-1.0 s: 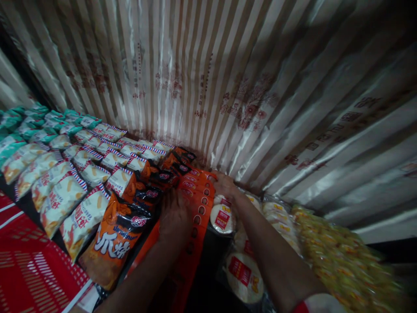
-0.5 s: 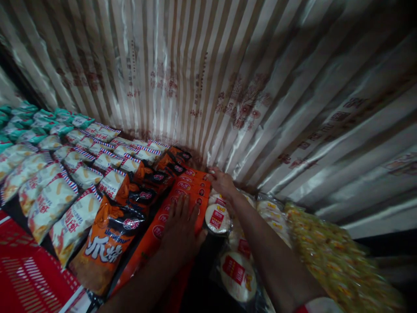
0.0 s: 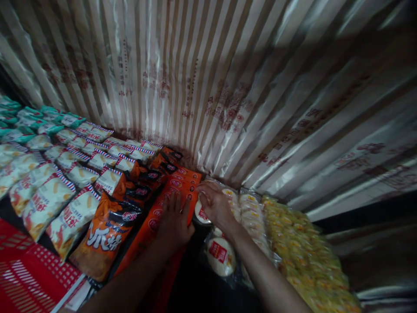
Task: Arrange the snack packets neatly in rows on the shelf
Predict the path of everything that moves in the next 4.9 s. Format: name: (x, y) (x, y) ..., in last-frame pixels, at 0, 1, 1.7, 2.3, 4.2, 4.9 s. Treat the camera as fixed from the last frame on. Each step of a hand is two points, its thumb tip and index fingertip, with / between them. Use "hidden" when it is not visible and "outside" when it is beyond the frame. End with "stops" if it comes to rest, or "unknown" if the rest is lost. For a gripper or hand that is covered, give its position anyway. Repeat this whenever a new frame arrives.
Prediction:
stack of long orange snack packets: (167, 230) (164, 240) (160, 238) (158, 235) (169, 222) (169, 224)
left hand: (191, 223)/(190, 198) (185, 213)/(187, 205) (174, 224)/(172, 207) (174, 224)/(172, 206) (192, 197)/(189, 185) (190, 196)/(186, 186)
right hand: (202, 193)/(193, 191) (192, 232)/(191, 218) (190, 230)/(190, 217) (185, 229)/(188, 215) unknown

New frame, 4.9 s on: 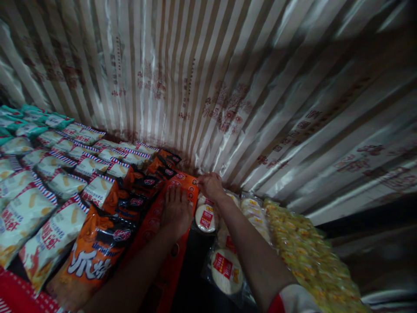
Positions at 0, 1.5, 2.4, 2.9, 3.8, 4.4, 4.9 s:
left hand: (189, 202)/(185, 191) (187, 201)/(184, 191) (189, 196)/(186, 186) (188, 196)/(186, 186) (193, 196)/(192, 186) stops

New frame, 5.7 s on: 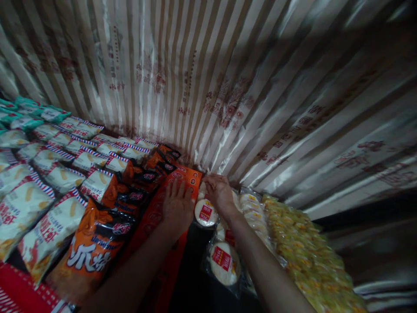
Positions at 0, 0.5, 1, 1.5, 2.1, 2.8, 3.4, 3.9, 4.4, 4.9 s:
left hand: (192, 199)/(190, 188) (190, 204)/(188, 193) (189, 204)/(188, 193) (189, 204)/(188, 193) (190, 205)/(188, 193) (190, 205)/(189, 193) (197, 199)/(198, 189) (196, 200)/(197, 192) stops
right hand: (207, 183)/(201, 182) (195, 186)/(192, 189) (195, 185)/(191, 187) (195, 184)/(194, 186) (194, 182)/(194, 184) (207, 188)/(198, 184) (187, 260)/(191, 234) (185, 266)/(184, 243) (186, 251)/(187, 232) (199, 227)/(204, 205)

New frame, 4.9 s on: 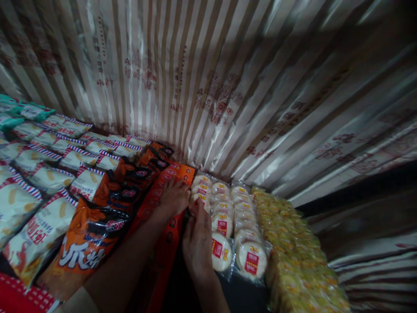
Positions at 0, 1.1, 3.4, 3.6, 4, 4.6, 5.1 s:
left hand: (189, 193)/(191, 190) (181, 188)/(186, 187) (183, 187)/(181, 180) (183, 188)/(181, 182) (182, 192)/(184, 191) (172, 205)/(174, 199) (175, 197)/(175, 194)
right hand: (193, 220)/(197, 198) (188, 218)/(196, 201) (175, 221)/(175, 207) (175, 221)/(174, 207) (174, 222)/(174, 206) (177, 221)/(176, 208) (178, 221)/(176, 209)

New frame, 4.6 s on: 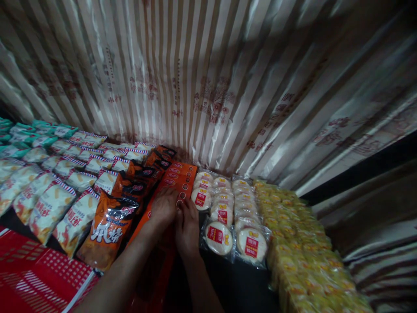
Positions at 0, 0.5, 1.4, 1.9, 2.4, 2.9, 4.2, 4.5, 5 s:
stack of long orange snack packets: (162, 221) (163, 222) (163, 220) (163, 221) (164, 221) (164, 222) (156, 236) (158, 233) (161, 227)
left hand: (176, 199)/(178, 194) (178, 191)/(178, 189) (179, 187)/(178, 183) (177, 185)/(177, 182) (176, 183)/(177, 182) (176, 185)/(178, 181) (164, 235)/(166, 218) (172, 208)/(173, 194) (180, 193)/(180, 189)
right hand: (179, 210)/(179, 201) (181, 211)/(179, 201) (180, 210)/(179, 201) (180, 211)/(179, 201) (180, 210)/(179, 201) (180, 211)/(180, 201) (181, 234)/(183, 219) stops

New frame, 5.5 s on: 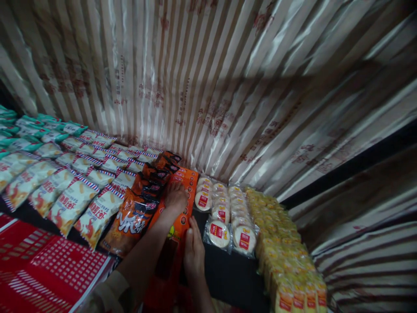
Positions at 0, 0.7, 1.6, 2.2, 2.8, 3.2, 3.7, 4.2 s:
left hand: (185, 190)/(184, 187) (175, 235)/(176, 219) (172, 246)/(171, 225) (171, 246)/(172, 227) (171, 246)/(171, 225) (177, 243)/(178, 224) stops
right hand: (189, 229)/(189, 218) (204, 221)/(197, 210) (202, 219)/(200, 209) (203, 227)/(200, 214) (203, 225)/(196, 212) unknown

